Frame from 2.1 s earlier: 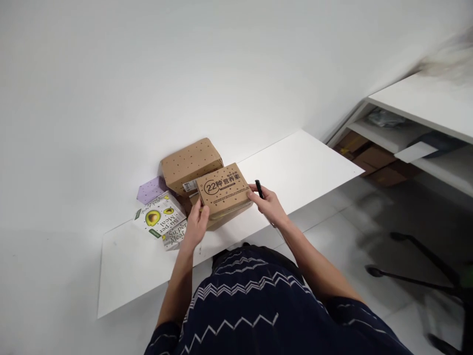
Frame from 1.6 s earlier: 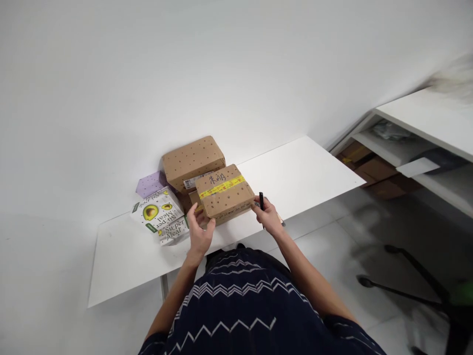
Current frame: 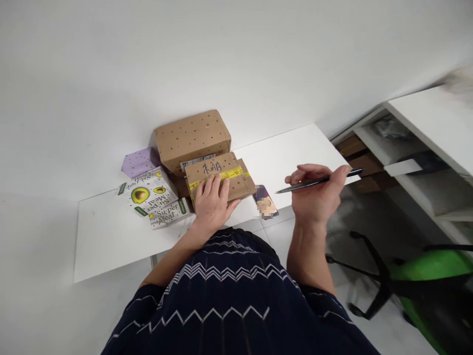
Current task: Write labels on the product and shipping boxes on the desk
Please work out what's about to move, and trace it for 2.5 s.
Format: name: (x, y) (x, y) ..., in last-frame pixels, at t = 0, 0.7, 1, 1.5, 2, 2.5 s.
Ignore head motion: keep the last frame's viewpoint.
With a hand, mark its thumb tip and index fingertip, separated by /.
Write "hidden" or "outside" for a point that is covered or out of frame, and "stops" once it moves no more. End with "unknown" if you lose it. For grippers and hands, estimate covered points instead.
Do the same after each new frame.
black pen: (319, 181) (247, 158) (244, 158) (241, 158) (284, 172) (249, 200)
left hand: (239, 200)/(229, 180) (246, 198)/(230, 174) (245, 197)/(229, 174) (245, 197)/(229, 173) (244, 195)/(228, 171) (242, 194)/(230, 169)
right hand: (350, 163)/(303, 168) (230, 154)/(228, 159) (228, 155)/(227, 159) (227, 156)/(226, 159) (270, 174)/(268, 180) (247, 207)/(248, 204)

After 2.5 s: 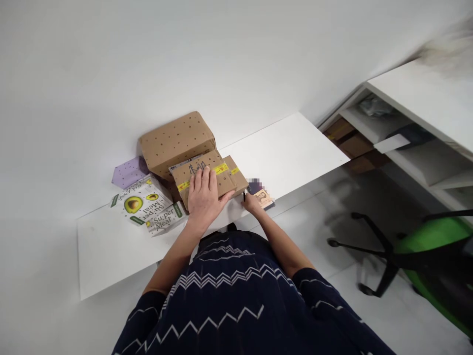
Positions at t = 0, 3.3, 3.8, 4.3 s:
smartphone with picture case: (261, 195) (207, 198) (229, 182) (268, 179)
right hand: (244, 203)/(244, 200) (217, 179)/(196, 180) (245, 166)/(220, 167) (265, 182)/(268, 179)

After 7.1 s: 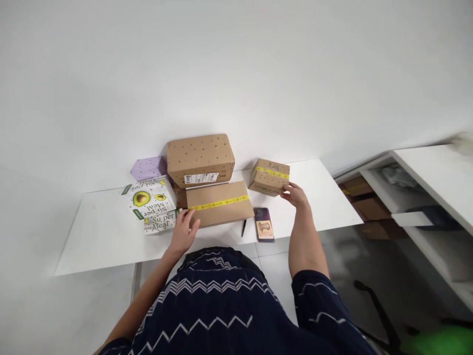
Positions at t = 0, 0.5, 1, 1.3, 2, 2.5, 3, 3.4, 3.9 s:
long plain cardboard box with yellow tape: (220, 204) (220, 204) (219, 203) (219, 204) (219, 211) (223, 224) (224, 221) (223, 212) (221, 207)
left hand: (197, 220)/(196, 210) (199, 220)/(195, 207) (194, 212)/(187, 202) (195, 214)/(189, 204) (192, 214)/(188, 206) (189, 217)/(193, 215) (193, 231)/(192, 221) (192, 232)/(192, 227) (197, 231)/(193, 225)
right hand: (283, 187)/(283, 183) (278, 179)/(284, 173) (252, 199)/(248, 199) (246, 203)/(244, 200) (249, 211)/(247, 206) (258, 216)/(249, 221) (255, 227)/(251, 217) (251, 230)/(249, 217) (247, 227)/(244, 217)

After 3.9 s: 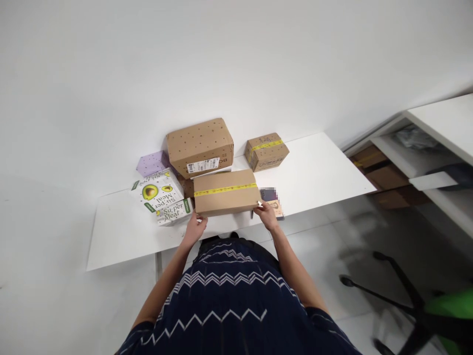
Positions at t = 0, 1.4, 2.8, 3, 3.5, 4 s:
black pen: (252, 214) (277, 188) (252, 183) (251, 183) (251, 183) (290, 186)
left hand: (206, 218)/(202, 213) (239, 209)/(235, 190) (247, 208)/(241, 187) unknown
right hand: (255, 209)/(251, 200) (274, 186)/(278, 193) (243, 180)/(243, 182) (243, 180)/(243, 181) (242, 179)/(242, 181) (276, 182)/(271, 184)

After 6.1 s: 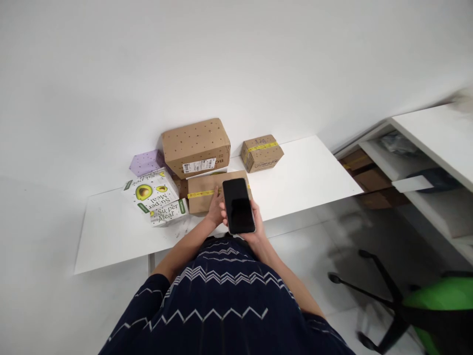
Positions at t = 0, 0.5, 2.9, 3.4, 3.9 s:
smartphone with picture case: (239, 205) (233, 200) hidden (263, 200) (267, 204)
right hand: (248, 199)/(229, 200) (241, 194)/(222, 193) unknown

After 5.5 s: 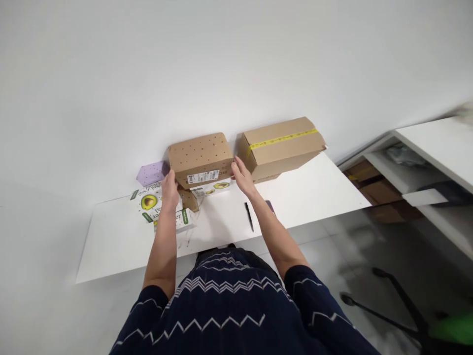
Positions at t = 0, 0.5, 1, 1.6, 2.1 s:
large dotted cardboard box with shipping label: (202, 161) (218, 194) (224, 207) (222, 209) (222, 213)
left hand: (173, 167)/(171, 165) (187, 214)/(183, 212) (203, 222)/(201, 218) (202, 226)/(198, 220) unknown
right hand: (231, 163)/(232, 157) (255, 208)/(254, 203) (249, 216)/(250, 214) (248, 220)/(249, 215) (253, 231)/(248, 224)

